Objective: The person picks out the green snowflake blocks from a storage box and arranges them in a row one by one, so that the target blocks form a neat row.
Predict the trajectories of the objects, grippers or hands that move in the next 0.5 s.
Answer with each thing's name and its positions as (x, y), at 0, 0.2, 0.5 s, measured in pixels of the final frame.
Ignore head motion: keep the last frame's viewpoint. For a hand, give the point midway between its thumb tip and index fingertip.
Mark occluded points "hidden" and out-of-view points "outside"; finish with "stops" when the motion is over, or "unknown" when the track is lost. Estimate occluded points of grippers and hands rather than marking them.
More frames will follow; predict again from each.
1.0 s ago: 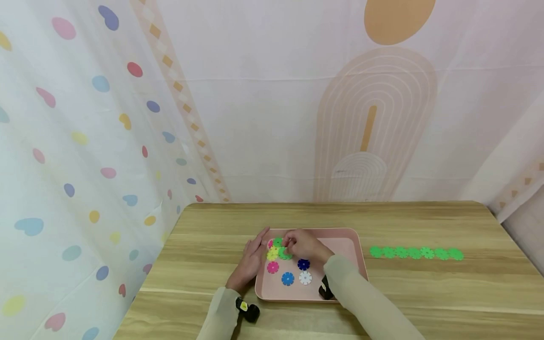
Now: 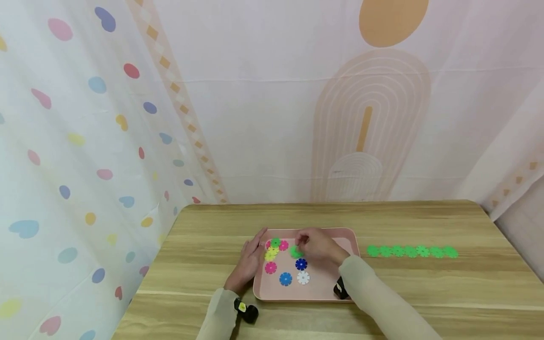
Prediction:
right hand: (287, 247) (291, 246) (298, 244)

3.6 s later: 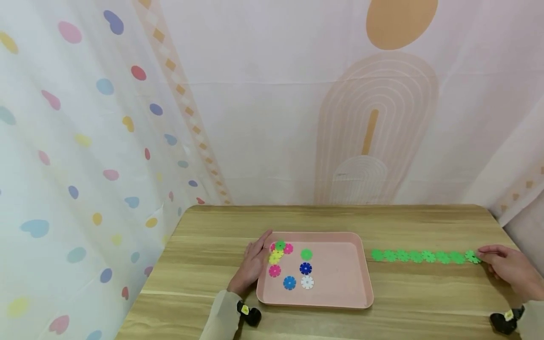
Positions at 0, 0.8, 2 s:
right hand: (465, 250) (441, 232) unknown

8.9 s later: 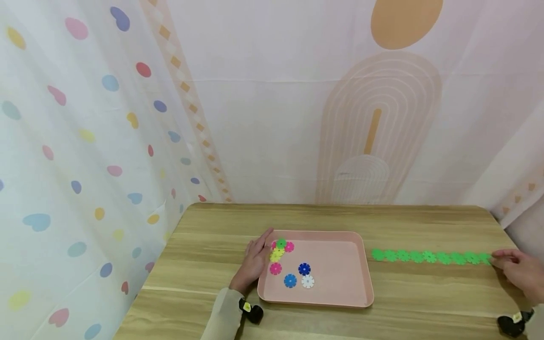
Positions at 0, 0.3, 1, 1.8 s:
right hand: (481, 254) (481, 254) (436, 229) (343, 218)

